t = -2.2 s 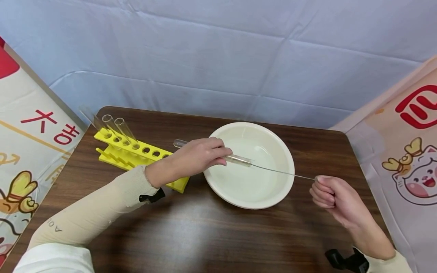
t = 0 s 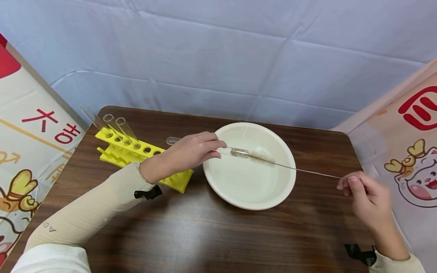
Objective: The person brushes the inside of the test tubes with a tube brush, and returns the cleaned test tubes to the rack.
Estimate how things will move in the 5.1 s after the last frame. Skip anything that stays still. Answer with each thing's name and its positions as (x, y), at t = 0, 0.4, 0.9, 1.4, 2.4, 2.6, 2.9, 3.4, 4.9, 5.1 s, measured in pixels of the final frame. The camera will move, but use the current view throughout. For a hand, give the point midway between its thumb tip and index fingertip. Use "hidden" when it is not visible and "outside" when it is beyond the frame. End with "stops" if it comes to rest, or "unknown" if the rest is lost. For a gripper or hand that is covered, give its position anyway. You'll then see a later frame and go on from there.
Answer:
wire-handled tube brush: (288, 167) (293, 165) (292, 161) (298, 167) (294, 173) (288, 172) (275, 169) (278, 170) (242, 163) (241, 163)
clear glass test tube: (208, 147) (208, 148) (206, 147) (208, 150) (206, 149) (208, 150) (209, 151) (210, 152) (225, 157) (225, 158)
left hand: (228, 152) (228, 153) (227, 152) (227, 155) (227, 154) (229, 157) (230, 158) (231, 157) (245, 165) (245, 165)
right hand: (351, 180) (358, 181) (355, 176) (367, 176) (367, 193) (357, 190) (341, 185) (339, 184) (288, 174) (290, 175)

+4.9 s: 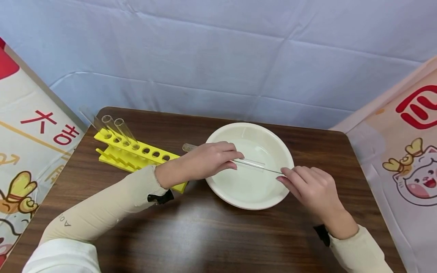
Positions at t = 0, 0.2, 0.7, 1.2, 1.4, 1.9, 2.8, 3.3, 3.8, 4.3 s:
wire-handled tube brush: (240, 163) (240, 163) (243, 165) (250, 163) (253, 164) (265, 166) (281, 167) (286, 167) (286, 168) (290, 165)
clear glass test tube: (223, 157) (224, 158) (225, 160) (222, 156) (220, 156) (216, 153) (212, 151) (208, 149) stops
left hand: (244, 164) (244, 165) (243, 168) (240, 165) (238, 163) (235, 160) (231, 156) (227, 154) stops
right hand: (287, 174) (288, 175) (295, 187) (314, 180) (319, 178) (331, 180) (349, 183) (353, 184) (347, 183) (351, 178)

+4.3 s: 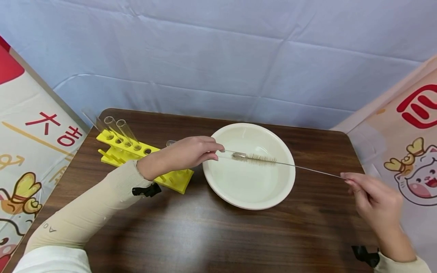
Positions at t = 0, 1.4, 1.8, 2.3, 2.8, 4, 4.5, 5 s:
wire-handled tube brush: (290, 165) hidden (293, 164) (279, 166) (264, 165) (237, 160) stops
clear glass test tube: (206, 150) (206, 150) (206, 150) (207, 150) (210, 151) (220, 156) (223, 157) (225, 159)
left hand: (226, 155) (226, 156) (226, 155) (228, 156) (230, 158) (241, 164) stops

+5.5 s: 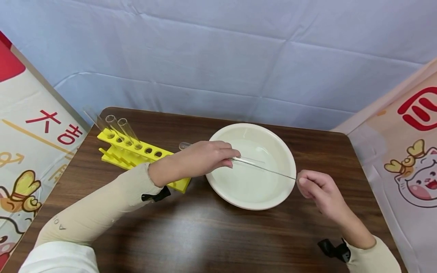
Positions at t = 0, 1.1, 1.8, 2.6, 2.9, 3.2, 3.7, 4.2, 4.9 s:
wire-handled tube brush: (250, 165) (269, 170) (274, 174) (286, 176) (289, 176) (292, 177) (304, 173) (305, 167) (283, 179)
clear glass test tube: (222, 156) (207, 154) (204, 153) (204, 152) (205, 152) (206, 153) (204, 149) (199, 143) (173, 122)
left hand: (241, 163) (228, 160) (223, 159) (222, 158) (223, 159) (224, 159) (222, 154) (219, 146) (186, 120)
right hand: (308, 187) (330, 183) (338, 196) (354, 199) (356, 201) (359, 203) (375, 199) (367, 195) (335, 202)

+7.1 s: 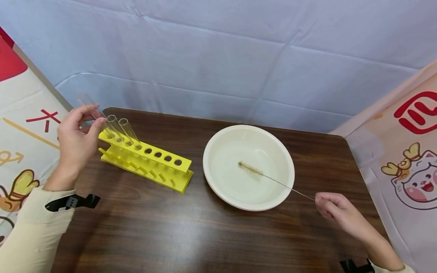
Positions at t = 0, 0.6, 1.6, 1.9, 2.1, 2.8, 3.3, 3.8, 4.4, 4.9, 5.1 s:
wire-handled tube brush: (277, 181) (276, 181) (270, 180) (269, 180) (269, 181) (267, 181) (276, 178) (285, 164) (287, 165) stops
clear glass test tube: (96, 114) (108, 128) (111, 130) stops
clear glass test tube: (100, 127) (100, 127) (100, 127) (100, 127) (100, 127) (89, 120) (70, 99) (80, 104) (166, 142) (183, 148) (187, 151)
left hand: (107, 113) (111, 122) (110, 127) (98, 121) (105, 121) (93, 108) (67, 88) (90, 92) (180, 140) (201, 147) (207, 149)
right hand: (326, 206) (326, 206) (313, 206) (310, 204) (310, 204) (310, 199) (323, 192) (334, 185) (339, 185) stops

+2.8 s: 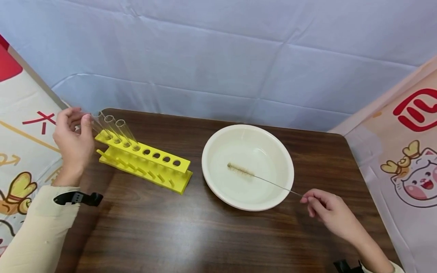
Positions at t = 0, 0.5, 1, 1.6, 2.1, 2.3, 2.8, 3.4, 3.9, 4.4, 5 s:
wire-handled tube brush: (266, 180) (275, 177) (284, 163) (286, 164) (287, 164) (287, 163) (285, 165) (281, 167) (283, 170) (288, 169) (273, 169)
clear glass test tube: (86, 121) (66, 101) (75, 106) (163, 143) (181, 149) (185, 151) (190, 152) (193, 154) (195, 155) (197, 154) (203, 155)
left hand: (90, 110) (63, 90) (85, 94) (178, 141) (200, 147) (206, 149) (213, 152) (216, 153) (219, 155) (220, 156) (227, 158)
right hand: (310, 198) (323, 191) (333, 184) (339, 184) (341, 183) (341, 183) (340, 184) (336, 185) (338, 182) (350, 175) (332, 174)

